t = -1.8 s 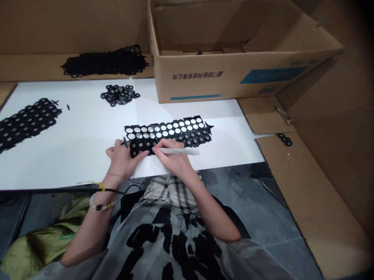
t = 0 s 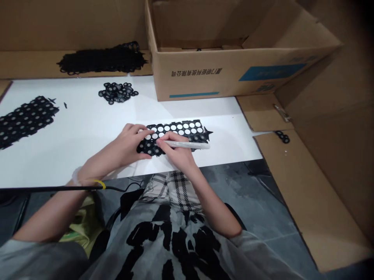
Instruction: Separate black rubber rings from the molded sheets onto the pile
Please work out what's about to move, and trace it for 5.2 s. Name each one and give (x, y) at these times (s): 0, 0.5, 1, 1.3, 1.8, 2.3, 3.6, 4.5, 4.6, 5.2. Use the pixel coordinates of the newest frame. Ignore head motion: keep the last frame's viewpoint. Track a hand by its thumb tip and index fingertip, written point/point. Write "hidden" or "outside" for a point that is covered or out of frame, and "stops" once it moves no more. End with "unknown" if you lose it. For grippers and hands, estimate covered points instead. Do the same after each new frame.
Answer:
white pen-shaped tool: (185, 145) (185, 144) (181, 147) (177, 150) (176, 151) (184, 149) (188, 148) (187, 147) (187, 147) (190, 146)
left hand: (149, 155)/(152, 132) (149, 148)/(147, 139) (147, 147)/(142, 147) (147, 146)/(142, 146) (148, 147)/(142, 149) (153, 146)/(146, 145) (155, 145)/(146, 142) (155, 148)/(147, 148) (154, 148)/(147, 148) (155, 147)/(150, 147)
right hand: (158, 140)/(161, 146) (156, 140)/(158, 145) (154, 143)/(156, 149) (152, 142)/(154, 149) (152, 144)/(153, 150) (158, 142)/(160, 148) (161, 141)/(163, 147) stops

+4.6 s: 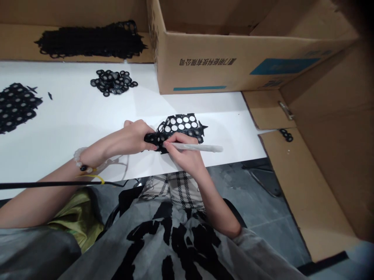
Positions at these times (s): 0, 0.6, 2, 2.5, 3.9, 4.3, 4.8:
black perforated rubber sheet: (172, 131) (171, 130) (169, 129) (172, 129) (163, 131) (163, 137) (164, 137)
white pen-shaped tool: (195, 147) (199, 146) (204, 148) (197, 147) (205, 146) (199, 147) (196, 150)
left hand: (157, 147)/(150, 148) (159, 146)/(153, 146) (155, 143)/(148, 140) (160, 143)/(154, 140) (150, 139)/(141, 136) (158, 149)/(147, 139) (158, 145)/(153, 147)
right hand: (166, 142)/(168, 148) (167, 140)/(169, 147) (173, 137)/(174, 145) (168, 140)/(170, 146) (173, 139)/(174, 145) (168, 142)/(170, 149) (167, 144)/(169, 151)

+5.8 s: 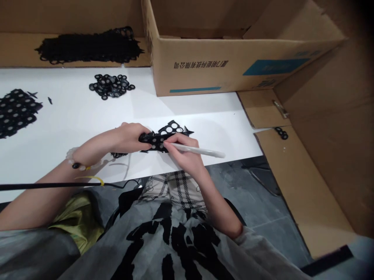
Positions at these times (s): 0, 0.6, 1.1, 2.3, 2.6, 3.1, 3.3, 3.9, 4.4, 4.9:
black perforated rubber sheet: (161, 138) (163, 134) (164, 134) (160, 135) (159, 135) (158, 132) (158, 133) (161, 127) stops
white pen-shaped tool: (196, 150) (196, 148) (190, 148) (190, 147) (189, 147) (185, 152) (183, 151) (200, 145) (191, 150) (188, 149)
left hand: (153, 146)/(147, 147) (160, 143)/(150, 144) (161, 140)/(151, 143) (157, 146)/(148, 145) (157, 145)/(148, 144) (157, 143)/(150, 143) (157, 144)/(150, 143) (161, 139)/(154, 140) (162, 137)/(158, 139) (162, 140)/(159, 140)
right hand: (165, 143)/(166, 148) (169, 140)/(169, 146) (166, 139)/(167, 146) (162, 141)/(164, 147) (162, 141)/(164, 147) (160, 141)/(161, 147) (160, 141)/(161, 148) (170, 134)/(170, 138) (168, 136)/(166, 139) (167, 135)/(166, 139)

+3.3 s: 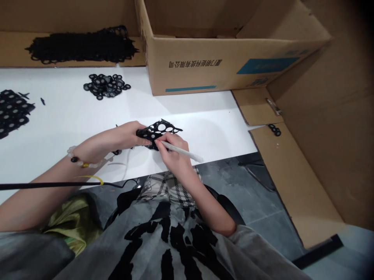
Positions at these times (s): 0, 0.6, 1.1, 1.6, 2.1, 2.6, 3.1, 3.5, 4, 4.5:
black perforated rubber sheet: (155, 132) (158, 127) (159, 126) (159, 126) (159, 123) (159, 124) (159, 124) (158, 123) (157, 121) (154, 122)
white pen-shaped tool: (179, 150) (196, 143) (188, 148) (185, 148) (192, 149) (199, 143) (197, 145) (194, 147) (199, 143) (198, 145)
left hand: (154, 143)/(147, 143) (157, 139)/(150, 139) (159, 136)/(155, 138) (159, 139)/(156, 140) (162, 135)/(156, 135) (158, 138)/(154, 137) (161, 139)/(153, 137) (160, 135)/(154, 134) (157, 132)/(148, 134) (162, 137)/(155, 135)
right hand: (157, 141)/(158, 147) (167, 133)/(166, 137) (164, 135)/(163, 139) (164, 134)/(162, 139) (168, 134)/(165, 137) (169, 132)/(168, 137) (167, 134)/(168, 140) (166, 135)/(166, 141) (169, 132)/(169, 137) (167, 134)/(168, 139)

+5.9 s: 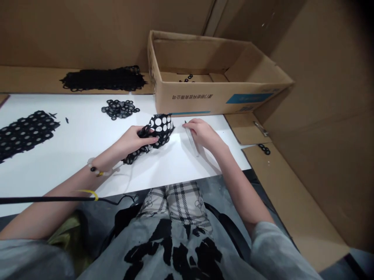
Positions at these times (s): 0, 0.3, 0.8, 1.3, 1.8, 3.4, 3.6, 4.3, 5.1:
black perforated rubber sheet: (155, 133) (153, 129) (144, 123) (137, 124) (149, 131) (140, 138) (151, 135) (143, 141) (150, 136)
white pen-shaped tool: (193, 139) (184, 124) stops
left hand: (160, 139)/(155, 138) (158, 136)/(153, 134) (162, 143)/(155, 141) (157, 134)/(149, 142) (146, 126)/(145, 134) (118, 104)/(118, 98) (150, 128)/(151, 112) (137, 115)/(137, 113) (157, 139)/(146, 141)
right hand: (194, 129)/(182, 126) (170, 130)/(165, 126) (159, 137)/(163, 137) (157, 134)/(156, 139) (161, 132)/(161, 132) (167, 132)/(166, 135) (172, 129)/(167, 129) (161, 147)/(167, 140) (158, 140)/(162, 138)

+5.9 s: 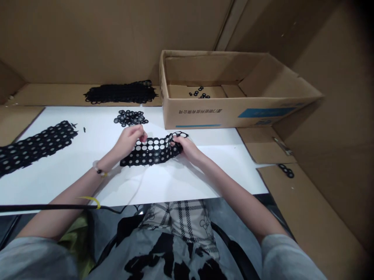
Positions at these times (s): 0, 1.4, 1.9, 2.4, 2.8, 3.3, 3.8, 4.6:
left hand: (147, 131)/(144, 141) (155, 140)/(151, 148) (166, 153)/(157, 154) (158, 152)/(156, 154) (133, 122)/(135, 131) (132, 122)/(132, 114) (163, 151)/(156, 156) (128, 122)/(123, 127)
right hand: (169, 141)/(173, 145) (168, 153)/(170, 153) (163, 152)/(166, 150) (160, 154)/(164, 150) (164, 149)/(170, 148) (165, 149)/(169, 145) (162, 154)/(167, 146) (167, 145)/(174, 140)

